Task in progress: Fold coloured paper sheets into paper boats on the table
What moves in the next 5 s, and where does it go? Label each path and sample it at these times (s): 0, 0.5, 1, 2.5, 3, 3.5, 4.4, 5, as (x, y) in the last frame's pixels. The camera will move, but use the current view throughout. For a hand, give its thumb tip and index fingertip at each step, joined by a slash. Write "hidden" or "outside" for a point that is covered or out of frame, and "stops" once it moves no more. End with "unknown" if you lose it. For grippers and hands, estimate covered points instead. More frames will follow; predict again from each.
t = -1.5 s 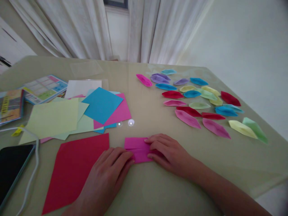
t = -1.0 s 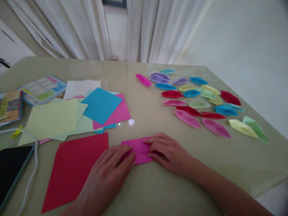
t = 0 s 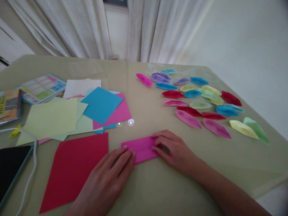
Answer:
left hand: (121, 168)/(136, 157) (120, 170)/(136, 157) (121, 170)/(138, 156) (135, 183)/(140, 164) (142, 182)/(142, 162) (138, 184)/(140, 163) (132, 167)/(135, 158) (133, 166)/(136, 153)
right hand: (154, 147)/(155, 149) (155, 146)/(156, 147) (157, 145)/(159, 147) (158, 145)/(158, 147) (158, 145)/(157, 146) (138, 207)/(137, 165) (154, 162)/(156, 163) (146, 164)/(146, 152)

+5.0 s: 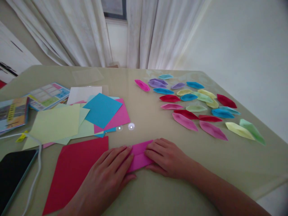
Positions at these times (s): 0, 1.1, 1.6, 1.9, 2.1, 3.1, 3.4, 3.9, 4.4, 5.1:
magenta origami paper: (139, 156) (135, 164) (145, 184) (146, 187) (147, 179) (137, 145) (137, 150) (135, 156) (137, 156) (132, 150)
left hand: (132, 168)/(134, 155) (123, 171)/(133, 155) unknown
right hand: (145, 166)/(145, 154) (145, 160)/(145, 146) (145, 176)/(145, 184) (148, 171)/(145, 183) (153, 154)/(152, 170) (149, 151)/(148, 154) (148, 154)/(144, 150) (145, 161)/(144, 152) (148, 157)/(143, 156) (141, 183)/(140, 171)

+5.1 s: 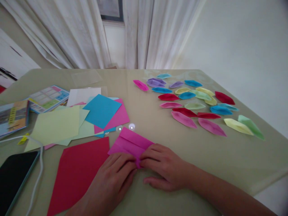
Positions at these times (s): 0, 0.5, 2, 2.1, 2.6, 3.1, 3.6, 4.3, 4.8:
left hand: (134, 168)/(138, 168) (129, 173)/(141, 165) (131, 172)/(142, 169) (131, 173)/(142, 169) (130, 176)/(141, 171) (130, 180)/(142, 171) (125, 175)/(142, 170) (130, 177)/(141, 172) (136, 185)/(141, 175)
right hand: (142, 180)/(140, 169) (142, 164)/(145, 163) (146, 164)/(146, 164) (146, 165)/(146, 164) (147, 166)/(147, 166) (146, 167)/(145, 165) (146, 166)/(146, 164) stops

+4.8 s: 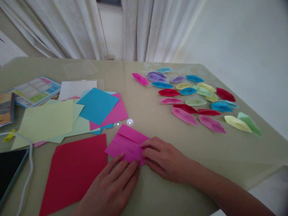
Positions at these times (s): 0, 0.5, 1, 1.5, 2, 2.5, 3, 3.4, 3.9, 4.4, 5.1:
magenta origami paper: (128, 146) (131, 146) (131, 147) (133, 144) (133, 140) (132, 151) (127, 148) stops
left hand: (134, 183)/(140, 173) (118, 185)/(142, 170) (130, 181)/(136, 179) (124, 167)/(139, 162) (122, 163)/(133, 154) (131, 173)/(139, 165) (121, 164)/(132, 153) (119, 166)/(136, 163) (121, 170)/(140, 165) (129, 175)/(141, 168) (129, 175)/(140, 167)
right hand: (145, 163)/(144, 162) (149, 175)/(147, 171) (147, 172)/(151, 173) (144, 161)/(145, 152) (152, 146)/(147, 142) (147, 150)/(141, 146) (144, 162)/(139, 152) (146, 166)/(140, 165) (143, 161)/(142, 160) (139, 160)/(142, 157) (138, 158)/(141, 157)

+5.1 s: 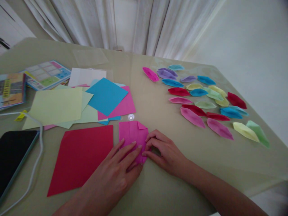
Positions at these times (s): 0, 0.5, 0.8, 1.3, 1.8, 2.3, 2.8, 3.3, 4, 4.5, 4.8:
magenta origami paper: (134, 143) (134, 142) (134, 143) (134, 143) (134, 142) (134, 145) (131, 141) (136, 138) stops
left hand: (133, 168)/(145, 161) (130, 165)/(145, 159) (128, 164)/(146, 158) (131, 167)/(147, 158) (141, 180)/(146, 160) (124, 159)/(140, 154) (120, 161)/(124, 163) (128, 160)/(135, 159) (136, 160)/(138, 157) (136, 156)/(137, 155) (134, 153)/(135, 152)
right hand: (143, 153)/(147, 153) (148, 152)/(149, 152) (147, 152)/(148, 152) (146, 153)/(148, 147) (151, 144)/(155, 140) (151, 146)/(154, 140) (155, 146)/(146, 141) (144, 162)/(142, 155) (145, 159)/(142, 155) (145, 162)/(147, 164) (146, 164)/(146, 164)

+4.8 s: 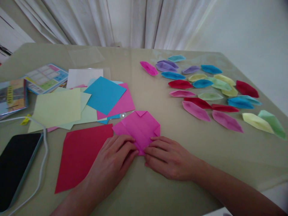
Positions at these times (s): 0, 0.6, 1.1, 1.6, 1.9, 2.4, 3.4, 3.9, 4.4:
left hand: (135, 150)/(136, 149) (136, 148)/(137, 146) (136, 147)/(137, 147) (136, 148)/(137, 145) (136, 147)/(136, 145) (134, 144)/(136, 143) (135, 145)/(137, 141) (133, 150)/(136, 138) (134, 163)/(146, 154)
right hand: (147, 161)/(148, 161) (147, 160)/(147, 159) (146, 160)/(148, 160) (147, 162)/(147, 160) (147, 165)/(144, 159) (147, 170)/(146, 160) (146, 169)/(144, 159) (151, 152)/(157, 152) (157, 134)/(154, 133)

